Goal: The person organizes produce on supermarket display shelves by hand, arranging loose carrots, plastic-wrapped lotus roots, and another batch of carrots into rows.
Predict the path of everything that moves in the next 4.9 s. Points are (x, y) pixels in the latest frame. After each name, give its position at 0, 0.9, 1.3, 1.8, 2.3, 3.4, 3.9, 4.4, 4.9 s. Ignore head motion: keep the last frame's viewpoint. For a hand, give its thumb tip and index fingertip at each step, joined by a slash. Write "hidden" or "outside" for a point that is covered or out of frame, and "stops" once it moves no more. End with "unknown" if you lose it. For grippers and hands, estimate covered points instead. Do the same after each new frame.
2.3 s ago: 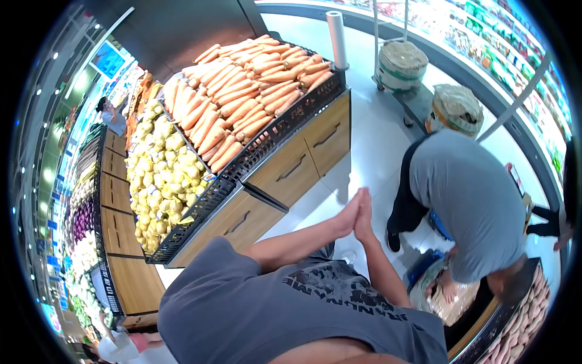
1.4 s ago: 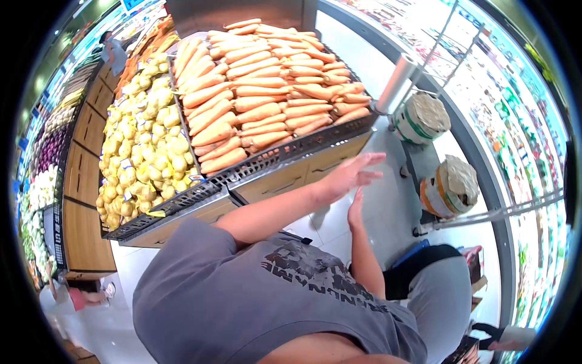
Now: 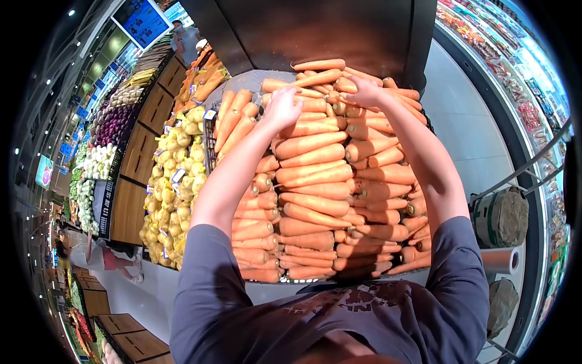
orange carrot: (318, 78) (318, 78) (317, 80) (308, 72) (283, 75) (300, 81) stops
short orange carrot: hidden hidden hidden hidden hidden (308, 74) (293, 70) (294, 71) (312, 77)
left hand: (300, 100)/(298, 91) (300, 87)/(296, 86) (294, 90)/(295, 88) (296, 80)/(297, 70) (274, 82)/(266, 67) (282, 78)/(281, 76) (286, 80)/(282, 70) (292, 74)/(291, 66) (295, 75)/(293, 67)
right hand: (347, 92)/(350, 69) (336, 79)/(329, 67) (340, 83)/(330, 69) (313, 72)/(300, 61) (292, 82)/(285, 75) (314, 88)/(322, 85) (296, 80)/(302, 77) (300, 79)/(298, 72) (327, 70)/(323, 60)

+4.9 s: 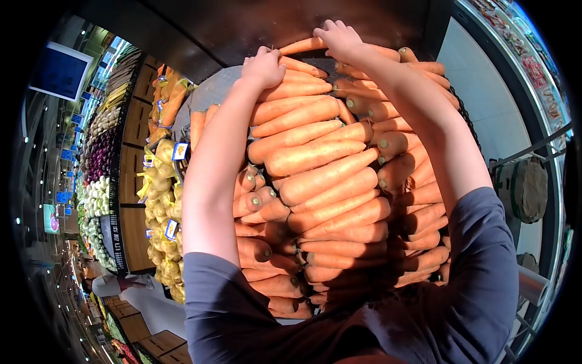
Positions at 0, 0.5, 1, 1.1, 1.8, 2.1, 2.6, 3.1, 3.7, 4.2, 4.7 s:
long carrot with thin root tail: (305, 45) (285, 44) (303, 53) (306, 54) (313, 56) (300, 54) stops
long tapered carrot: hidden hidden hidden hidden hidden hidden hidden (338, 61) (180, 96) (191, 85) (194, 77)
left hand: (283, 65)/(277, 53) (280, 66)/(277, 54) (296, 60)/(294, 47) (299, 64)/(297, 52) (315, 66)/(310, 46) (274, 65)/(275, 47) (202, 295)/(197, 274) (213, 243)/(205, 226) (223, 166)/(196, 149) (223, 168)/(194, 150) (287, 118)/(281, 94)
right hand: (326, 49)/(317, 35) (305, 53)/(300, 42) (316, 58)/(312, 54) (319, 53)/(312, 49) (372, 65)/(371, 56) (376, 64)/(375, 58) (397, 75)/(389, 66) (373, 65)/(359, 43) (223, 79)/(218, 64) (232, 71)/(229, 57) (391, 66)/(387, 56)

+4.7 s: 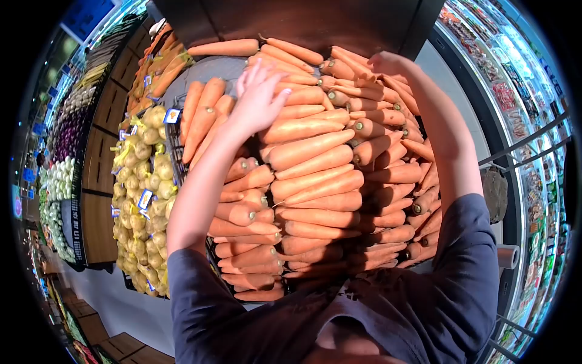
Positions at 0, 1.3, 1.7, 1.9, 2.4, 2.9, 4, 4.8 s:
thick orange carrot: hidden (285, 39) (220, 56) (224, 55) (233, 55) (237, 56) (223, 59) (223, 59)
left hand: (286, 93)/(284, 74) (244, 54)/(253, 42) (202, 75)/(205, 66) (212, 72)/(213, 65) (223, 66)/(227, 51) (238, 65)/(245, 46) (339, 101)/(346, 90) (214, 80)/(210, 81)
right hand: (369, 71)/(366, 64) (308, 53)/(302, 33) (239, 57)/(234, 43) (235, 58)/(231, 45) (246, 46)/(241, 35) (374, 84)/(368, 82) (374, 92)/(368, 83) (227, 56)/(223, 40)

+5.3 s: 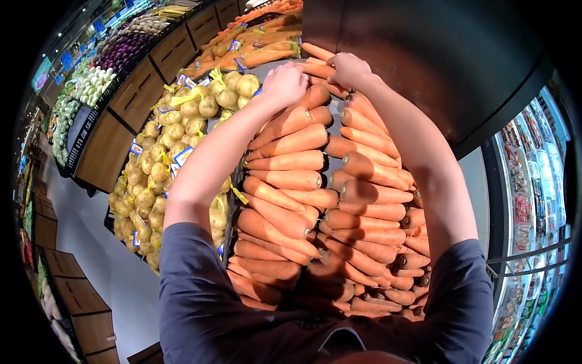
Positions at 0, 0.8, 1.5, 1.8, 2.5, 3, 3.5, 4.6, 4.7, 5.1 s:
large orange carrot: (318, 70) (324, 39) (292, 48) (298, 63) (312, 69) (406, 143) hidden hidden hidden hidden
left hand: (305, 78)/(302, 73) (339, 39)/(326, 35) (301, 63)/(268, 42) (293, 70)/(284, 52) (286, 53)/(288, 42) (375, 254)/(398, 219) (433, 293)/(439, 286) unknown
right hand: (332, 82)/(329, 66) (340, 34)/(328, 31) (301, 66)/(304, 47) (310, 73)/(307, 60) (345, 88)/(340, 78) (364, 297)/(387, 254) (431, 344)/(457, 308) outside outside outside

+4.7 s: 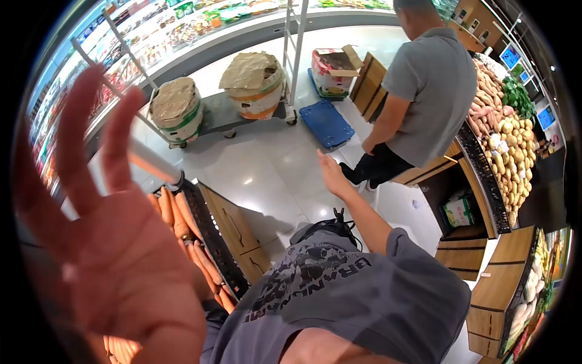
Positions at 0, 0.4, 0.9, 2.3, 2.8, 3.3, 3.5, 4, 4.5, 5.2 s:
right hand: (321, 158)/(317, 151) (338, 130)/(335, 129) (325, 117)/(324, 111) unknown

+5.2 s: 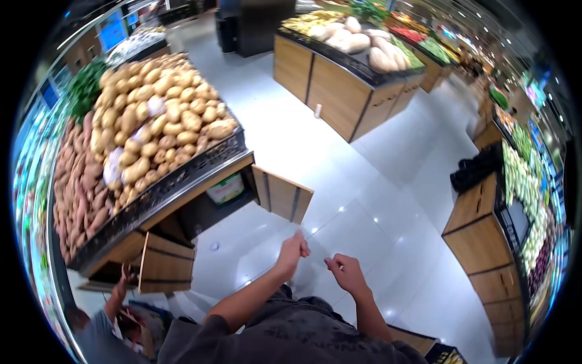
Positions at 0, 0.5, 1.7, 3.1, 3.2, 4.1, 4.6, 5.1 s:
left hand: (296, 230)/(303, 248) (362, 211)/(363, 222) (392, 117)/(393, 118) (443, 125)/(443, 126) (446, 123)/(447, 124) (474, 141)/(474, 143) (490, 159)/(490, 160) (498, 167)/(498, 168)
right hand: (327, 263)/(331, 267) (366, 220)/(365, 226) (394, 117)/(391, 122) (444, 123)/(443, 126) (447, 121)/(446, 124) (474, 140)/(473, 143) (490, 159)/(488, 160) (497, 166)/(496, 167)

